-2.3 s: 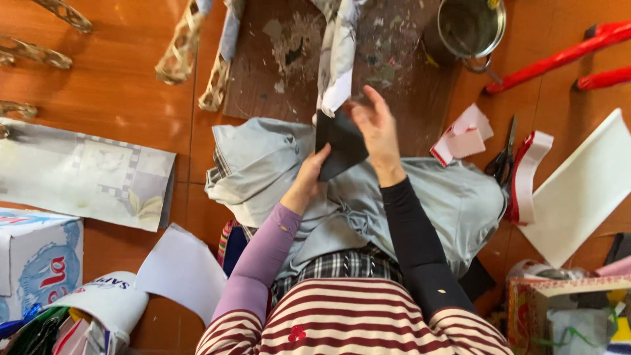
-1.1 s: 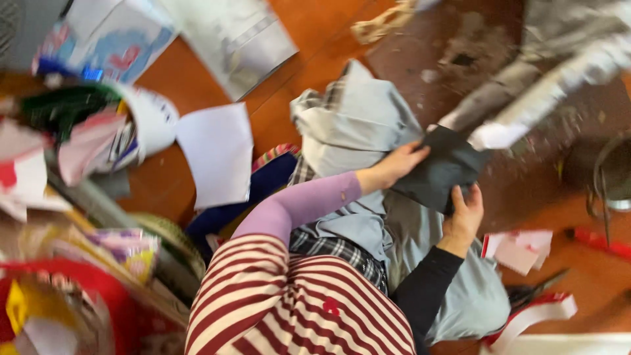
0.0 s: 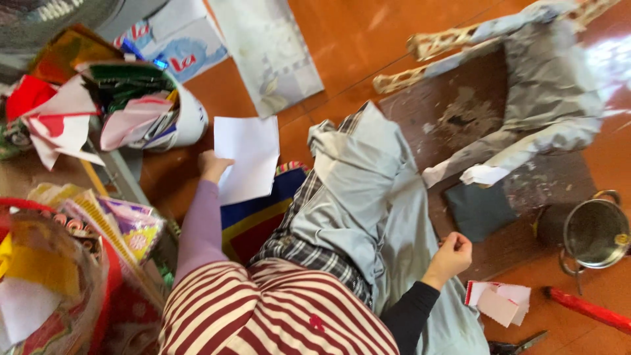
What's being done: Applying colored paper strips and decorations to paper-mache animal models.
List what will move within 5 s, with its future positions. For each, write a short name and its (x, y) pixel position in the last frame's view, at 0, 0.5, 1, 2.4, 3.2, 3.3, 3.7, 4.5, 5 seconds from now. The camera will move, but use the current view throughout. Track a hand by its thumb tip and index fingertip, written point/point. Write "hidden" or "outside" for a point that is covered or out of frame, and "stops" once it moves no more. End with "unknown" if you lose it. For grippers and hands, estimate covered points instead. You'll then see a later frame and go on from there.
white paper sheet: (246, 158) (331, 138) (445, 212) (436, 240) (379, 235) (379, 240) (370, 223) (386, 233) (396, 276)
left hand: (235, 158)/(226, 153) (291, 142)/(295, 138) (401, 247)/(422, 205) (398, 197)/(410, 195) (418, 220)/(417, 216) (417, 217)/(417, 214) (402, 198)/(403, 194) (390, 212)/(406, 193) (390, 208)/(401, 185)
right hand: (454, 233)/(457, 236) (417, 217)/(420, 211) (414, 228)/(410, 223) (461, 269)/(472, 250) (423, 220)/(423, 222) (419, 214)/(417, 219) (423, 223)/(422, 222) (428, 237)/(418, 245) (419, 251)/(414, 249)

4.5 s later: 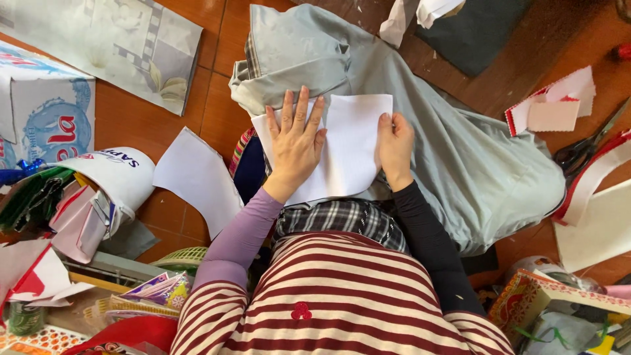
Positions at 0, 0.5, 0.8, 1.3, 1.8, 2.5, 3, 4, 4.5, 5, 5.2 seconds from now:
black paper sheet: (473, 35) (473, 35) (473, 35) (473, 35) (473, 35) (473, 35) (460, 23) (379, 2) (375, 44) (425, 17) (424, 9)
white paper sheet: (340, 146) (381, 173) (347, 219) (358, 207) (469, 80) (477, 15) (498, 18) (414, 46) (419, 20) outside outside
torn white paper offcut: hidden (307, 168) (284, 173) (205, 141) stops
paper-mache horse model: (429, 10) (429, 10) (429, 10) (429, 10) (429, 10) (429, 10) (429, 10) (429, 10) (429, 10) outside outside
left hand: (324, 129)/(322, 99) (319, 127)/(308, 97) (283, 127)/(280, 118) (238, 87)/(228, 71) (444, 56)/(443, 48) (428, 53)/(428, 56) (437, 54)/(432, 57) (393, 20)/(400, 19) (384, 4)/(403, 8) (426, 28)/(422, 12) (430, 17)/(422, 7)
right hand: (386, 115)/(382, 129) (385, 135)/(383, 134) (324, 190)/(314, 165) (354, 171)/(349, 162) (495, 62)/(503, 44) outside (527, 13)/outside (451, 65)/(462, 47) (427, 87)/(452, 55) (483, 5)/outside outside

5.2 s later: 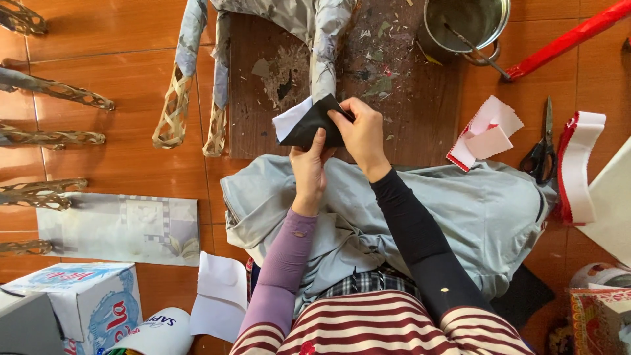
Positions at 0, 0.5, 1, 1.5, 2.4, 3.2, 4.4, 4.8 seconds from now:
black paper sheet: (317, 125) (327, 128) (335, 133) (335, 127) (321, 135) (319, 115) (292, 107) (302, 104)
white paper sheet: (291, 118) (290, 123) (326, 125) (362, 128) hidden hidden hidden hidden
paper-mache horse model: (281, 12) (283, 19) (304, 36) (306, 32) (309, 34) outside outside outside
left hand: (319, 131)/(316, 125) (319, 126)/(313, 118) (331, 108)/(320, 88) (331, 112)/(325, 97) (317, 100)/(332, 100) (319, 95)/(324, 100) (294, 82)/(296, 93) (305, 82)/(306, 87)
right hand: (332, 111)/(339, 110) (320, 93)/(334, 61) (318, 97)/(329, 65) (354, 138)/(349, 122) (317, 83)/(340, 51) (308, 42)/outside (560, 138)/(565, 137) (555, 176)/(553, 158)

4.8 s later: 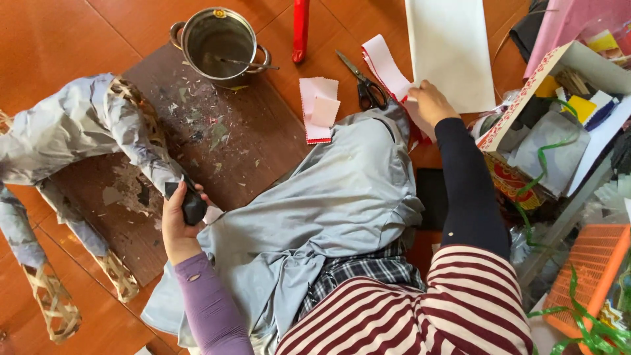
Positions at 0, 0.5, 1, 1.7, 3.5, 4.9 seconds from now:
black paper sheet: (189, 203) (195, 215) (197, 195) (197, 195) (197, 195) (178, 195)
paper-mache horse model: (59, 128) (79, 139) (95, 140) (95, 140) (95, 140) (116, 144)
long red paper strip with white back: hidden hidden (449, 68) (293, 255) (406, 172) (316, 216)
long red paper strip with white back: hidden hidden hidden (305, 304) hidden (372, 192)
left hand: (181, 184)/(188, 185) (171, 201)/(166, 195) (241, 208)/(259, 195) (287, 227)/(294, 203) (292, 207)/(291, 194) (215, 184)/(223, 174)
right hand: (421, 101)/(409, 90) (415, 101)/(412, 99) (424, 119)/(426, 105) (306, 226)/(297, 218) unknown

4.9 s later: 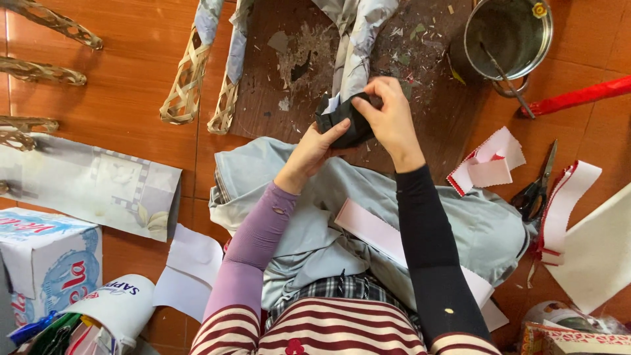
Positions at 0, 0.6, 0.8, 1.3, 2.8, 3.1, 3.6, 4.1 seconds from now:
white paper sheet: (332, 103) (366, 109) (377, 111) hidden hidden hidden hidden hidden
paper-mache horse model: (353, 15) (363, 19) (359, 19) (366, 27) outside outside outside outside
long red paper strip with white back: (389, 240) (389, 240) (389, 240) (389, 240) (384, 225) (481, 133) (455, 95) (451, 87)
left hand: (345, 122)/(351, 116) (360, 118)/(360, 103) (359, 117)/(358, 105) (355, 110)/(359, 112) (355, 110)/(358, 102) (352, 110)/(356, 105) (352, 102)/(353, 111) (347, 89)/(362, 112)
right hand: (358, 102)/(366, 97) (357, 100)/(373, 77) (394, 114)/(395, 109) (360, 114)/(365, 123) (385, 214)/(384, 210) (475, 112)/(473, 112) (466, 26)/(474, 21) (454, 61)/(459, 34)

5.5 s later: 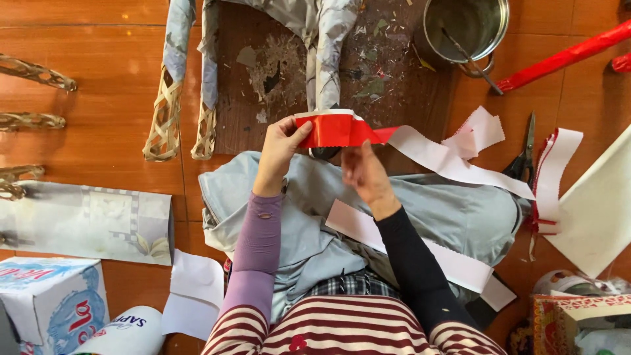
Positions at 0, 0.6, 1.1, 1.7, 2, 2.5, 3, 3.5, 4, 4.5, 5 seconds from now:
black paper sheet: (325, 152) (325, 152) (323, 156) (327, 157) (329, 158) (328, 155) (316, 157) (314, 156) stops
paper-mache horse model: (286, 12) (286, 12) (310, 29) (311, 33) (315, 37) (314, 19) (296, 3) (290, 5) (325, 14) (287, 11) (274, 8)
long red paper strip with white back: (385, 135) (389, 140) (392, 141) (394, 126) (388, 123) (380, 130) (348, 106) (343, 105) (209, 26) (403, 87) (408, 91)
left hand: (307, 122)/(313, 120) (304, 124)/(310, 124) (309, 131)/(310, 117) (335, 135)/(325, 123) (328, 134)/(325, 113) (328, 135)/(300, 106) (296, 142)/(307, 159) (271, 116)/(224, 94) (279, 38)/(262, 14) (323, 115)/(296, 98) (321, 120)/(301, 104)
right hand: (361, 144)/(345, 162) (355, 131)/(355, 125) (346, 132)/(349, 128) (346, 133)/(343, 122) (323, 104)/(327, 91) (316, 108)/(311, 106) (315, 106)/(308, 103) (311, 105)/(304, 107) (310, 112)/(322, 97) (333, 113)/(327, 124) (337, 124)/(329, 137)

